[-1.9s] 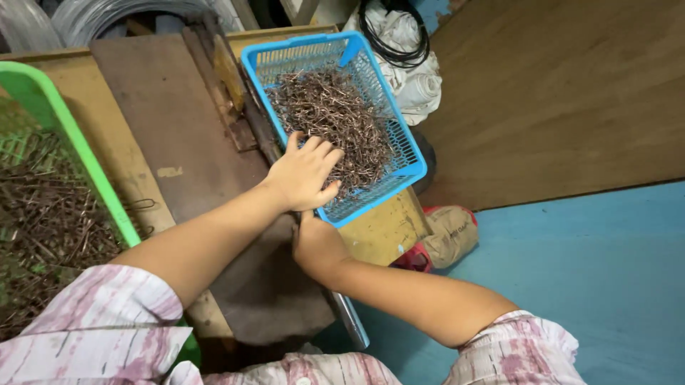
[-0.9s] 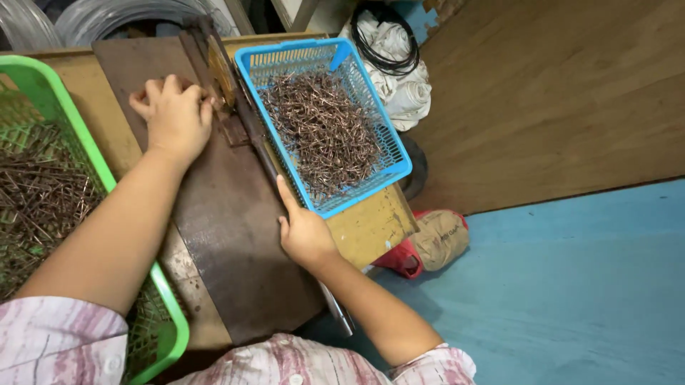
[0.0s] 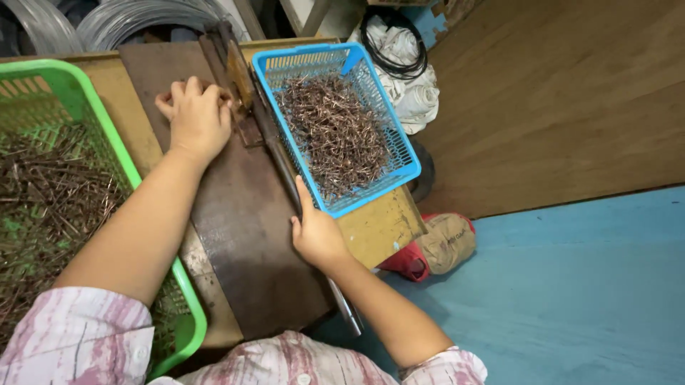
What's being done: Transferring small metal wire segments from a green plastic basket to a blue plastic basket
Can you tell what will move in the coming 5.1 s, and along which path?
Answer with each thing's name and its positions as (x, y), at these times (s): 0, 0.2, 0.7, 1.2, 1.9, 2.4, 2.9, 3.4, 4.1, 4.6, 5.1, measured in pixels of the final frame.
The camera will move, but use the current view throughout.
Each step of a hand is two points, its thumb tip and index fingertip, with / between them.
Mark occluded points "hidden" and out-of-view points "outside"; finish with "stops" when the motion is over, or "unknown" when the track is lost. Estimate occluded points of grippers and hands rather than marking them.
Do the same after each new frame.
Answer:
long steel press lever: (290, 182) (289, 182) (299, 190) (302, 185) (293, 181) (290, 182) (289, 182) (293, 178) (295, 171) stops
copper wire segment: (234, 104) (235, 104) (236, 111) (249, 122) (266, 132) hidden hidden hidden hidden hidden hidden
left hand: (226, 109)/(222, 103) (227, 110)/(225, 104) (226, 118)/(226, 116) (234, 145)/(233, 136) (259, 160)/(255, 146) (243, 141)/(233, 144) (267, 169)/(217, 91) (159, 171)/(116, 140) (138, 204)/(73, 182) (105, 217)/(82, 187) (56, 206)/(46, 181)
right hand: (294, 220)/(300, 177) (293, 221)/(298, 177) (297, 221)/(303, 165) (301, 218)/(310, 166) (293, 218)/(304, 177) (293, 217)/(295, 174) (292, 219)/(295, 176) (294, 219)/(301, 172) (299, 209)/(305, 164) stops

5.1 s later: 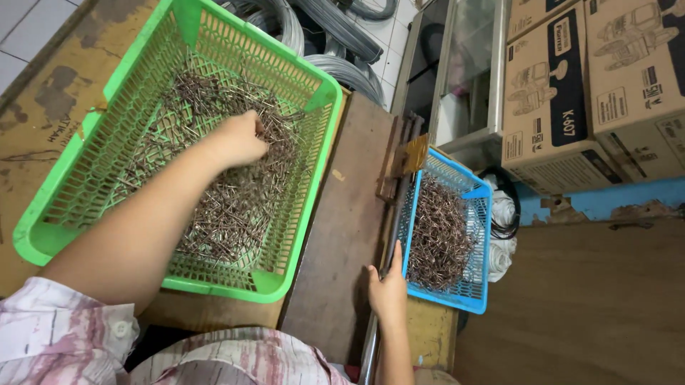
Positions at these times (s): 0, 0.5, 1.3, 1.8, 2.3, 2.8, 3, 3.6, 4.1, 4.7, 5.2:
long steel press lever: (391, 238) (389, 240) (388, 242) (390, 242) (389, 249) (407, 255) (409, 256) (411, 251) (398, 247) (397, 245) (387, 250)
copper wire segment: hidden hidden (274, 109) (279, 132) (323, 154) (371, 162) (373, 163) (381, 167) (387, 171) (389, 170) (399, 173)
left hand: (259, 149)/(262, 132) (257, 78)/(240, 75) (273, 98)/(282, 103) (270, 150)/(283, 136) (303, 166)/(310, 157) (352, 156)/(351, 161) (355, 155)/(357, 159) (372, 166)/(376, 165) (376, 164)/(382, 165) (376, 165)/(384, 165) (408, 221)/(424, 215)
right hand: (372, 269)/(400, 240) (371, 272)/(400, 244) (371, 273)/(399, 244) (369, 272)/(396, 245) (371, 276)/(399, 243) (392, 274)/(421, 237) (392, 275)/(422, 238) (393, 275)/(423, 239) (379, 276)/(403, 243) (380, 275)/(402, 243) (374, 276)/(390, 258)

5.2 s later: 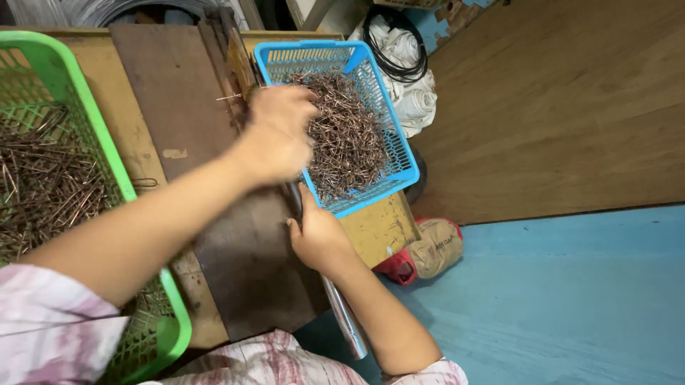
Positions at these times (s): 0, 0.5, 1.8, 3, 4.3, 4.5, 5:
copper wire segment: (238, 95) (238, 95) hidden (239, 96) (272, 124) (276, 124) (334, 125)
left hand: (291, 142)/(307, 121) (348, 181)/(350, 151) (347, 193)/(349, 164) (224, 102)/(224, 96) (254, 148)/(248, 137) (253, 147)/(247, 136) (269, 159)/(262, 69)
right hand: (292, 220)/(301, 189) (290, 226)/(307, 216) (290, 220)/(302, 229) (293, 230)/(299, 181) stops

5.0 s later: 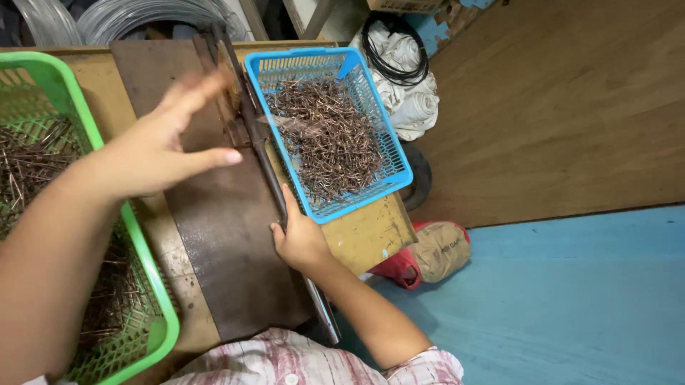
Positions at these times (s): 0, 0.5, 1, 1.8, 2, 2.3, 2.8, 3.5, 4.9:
long steel press lever: (275, 190) (272, 192) (279, 185) (278, 173) (278, 174) (275, 174) (280, 176) stops
left hand: (235, 160)/(228, 73) (208, 178)/(150, 91) (112, 186)/(6, 157) (151, 228)/(83, 187) (104, 218)/(94, 191) (70, 228)/(55, 178) (39, 184)/outside outside/(26, 146) (33, 169)/(38, 154)
right hand: (274, 226)/(287, 186) (273, 227)/(286, 184) (279, 218)/(285, 172) (283, 211)/(287, 166) (283, 211)/(287, 167) (283, 212)/(287, 167) (285, 213)/(289, 168) (283, 218)/(288, 174) (284, 219)/(289, 175)

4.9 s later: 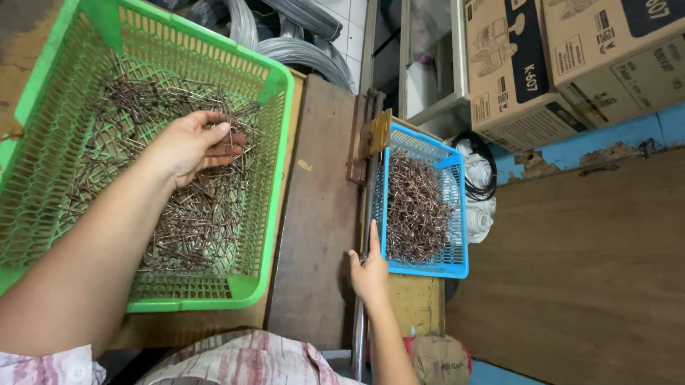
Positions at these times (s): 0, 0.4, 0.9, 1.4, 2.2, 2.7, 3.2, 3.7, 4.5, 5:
long steel press lever: (367, 222) (364, 222) (375, 224) (389, 229) (382, 221) (376, 218) (371, 217) (365, 221) stops
copper wire segment: (230, 126) (231, 116) (327, 153) (335, 142) (350, 146) (355, 146) (355, 147) hidden hidden hidden
left hand: (228, 128)/(229, 120) (240, 135)/(234, 127) (308, 158)/(315, 153) (321, 146)/(328, 141) (343, 149)/(349, 143) (345, 149)/(350, 145) (345, 151)/(351, 146) (359, 149)/(363, 119) (405, 245)/(413, 222) (401, 245)/(412, 225)
right hand: (352, 254)/(374, 221) (350, 251)/(373, 219) (361, 255)/(380, 216) (374, 254)/(389, 210) (371, 252)/(385, 213) (363, 252)/(379, 214) (358, 253)/(375, 215) (351, 251)/(371, 227) (348, 249)/(353, 257) (347, 250)/(350, 258)

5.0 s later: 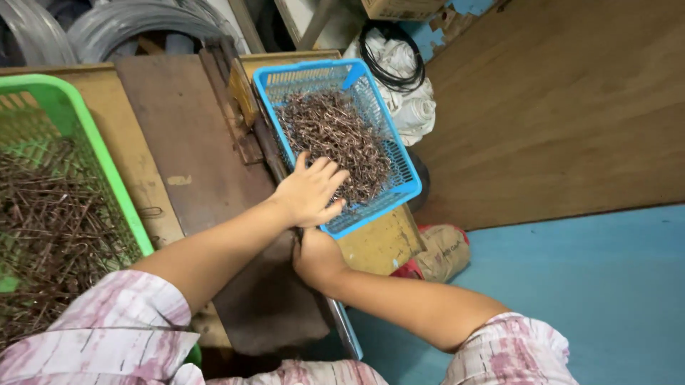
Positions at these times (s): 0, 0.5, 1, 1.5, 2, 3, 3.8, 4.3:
long steel press lever: (290, 200) (292, 201) (293, 203) (288, 210) (289, 210) (290, 209) (287, 212) (299, 219)
left hand: (344, 204)/(345, 176) (344, 205)/(345, 176) (324, 182)/(323, 158) (225, 117)/(222, 114) (227, 126)/(225, 120) (229, 127)/(228, 121) (232, 125)/(229, 121) (229, 133)/(228, 128)
right hand: (293, 236)/(302, 240) (295, 240)/(304, 244) (295, 239)/(303, 227) (291, 249)/(294, 201) (286, 252)/(291, 203) (291, 251)/(296, 203) (288, 251)/(295, 202) (297, 253)/(302, 196)

